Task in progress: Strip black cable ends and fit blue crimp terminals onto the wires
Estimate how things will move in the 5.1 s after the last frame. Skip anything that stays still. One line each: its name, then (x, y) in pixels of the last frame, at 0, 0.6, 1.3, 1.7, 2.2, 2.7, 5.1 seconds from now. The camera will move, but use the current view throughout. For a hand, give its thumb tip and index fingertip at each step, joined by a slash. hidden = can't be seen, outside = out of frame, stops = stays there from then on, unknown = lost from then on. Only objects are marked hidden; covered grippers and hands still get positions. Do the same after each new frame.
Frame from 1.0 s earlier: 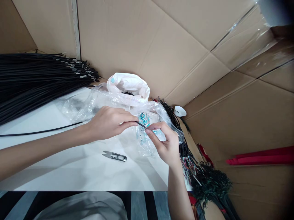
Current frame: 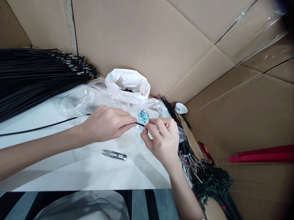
black cable: (55, 124) (53, 125) (59, 124) (59, 124) (62, 124) (61, 124) (188, 136)
right hand: (147, 128)/(144, 132) (159, 124)/(158, 128) (154, 122)/(154, 126) (160, 118)/(156, 122) (141, 129)/(143, 127) (143, 127)/(144, 129) (191, 134)/(191, 133)

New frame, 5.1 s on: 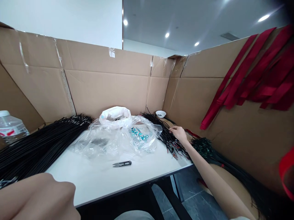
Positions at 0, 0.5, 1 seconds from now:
right hand: (169, 127)/(170, 126) (172, 134)/(172, 137) (172, 131)/(171, 132)

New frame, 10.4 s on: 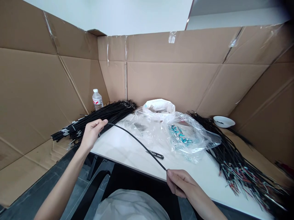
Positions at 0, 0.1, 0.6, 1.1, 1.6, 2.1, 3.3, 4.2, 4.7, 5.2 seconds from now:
black cable: (113, 124) (115, 127) (104, 145) (100, 142) (121, 124) (123, 121) (127, 150) (132, 140) (131, 143) (139, 151)
short black cable sheath piece: hidden hidden hidden (136, 163) (157, 166) (171, 145) (192, 132) hidden hidden hidden
left hand: (109, 121)/(101, 129) (111, 123)/(105, 124) (130, 137)/(137, 150) (131, 134)/(123, 142) (141, 125)/(134, 137) (158, 144)/(148, 157) (114, 150)/(115, 155) (125, 138)/(125, 146) unknown
right hand: (166, 168)/(173, 191) (166, 164)/(174, 185) (143, 158)/(146, 179) (139, 163)/(139, 185) (156, 165)/(148, 179) (169, 143)/(158, 149) (190, 132)/(179, 136) (176, 148)/(165, 144) (201, 151)/(187, 154) (194, 144)/(191, 159)

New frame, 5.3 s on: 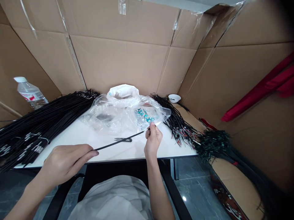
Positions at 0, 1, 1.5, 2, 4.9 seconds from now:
black cable: (100, 149) hidden hidden (102, 99) (105, 82)
right hand: (152, 121)/(152, 135) (162, 97)/(163, 100) (126, 76)/(126, 78) (113, 85)/(116, 93) (129, 88)/(130, 95)

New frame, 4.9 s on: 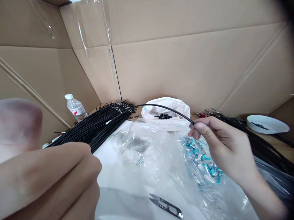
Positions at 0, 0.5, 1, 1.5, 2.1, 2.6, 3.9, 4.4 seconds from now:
black cable: (147, 105) (118, 107) (96, 91) (101, 86) (94, 88) (89, 90) (77, 89) (67, 87)
black metal thread snips: (166, 207) (166, 207) (166, 207) (166, 207) (166, 207) (164, 200) (186, 136) (163, 118)
right hand: (195, 124)/(194, 135) (185, 136)/(177, 146) (189, 130)/(185, 140) (199, 132)/(194, 138) (189, 143)/(181, 144) (173, 207)/(168, 197) (187, 141)/(195, 146) (165, 120)/(162, 117)

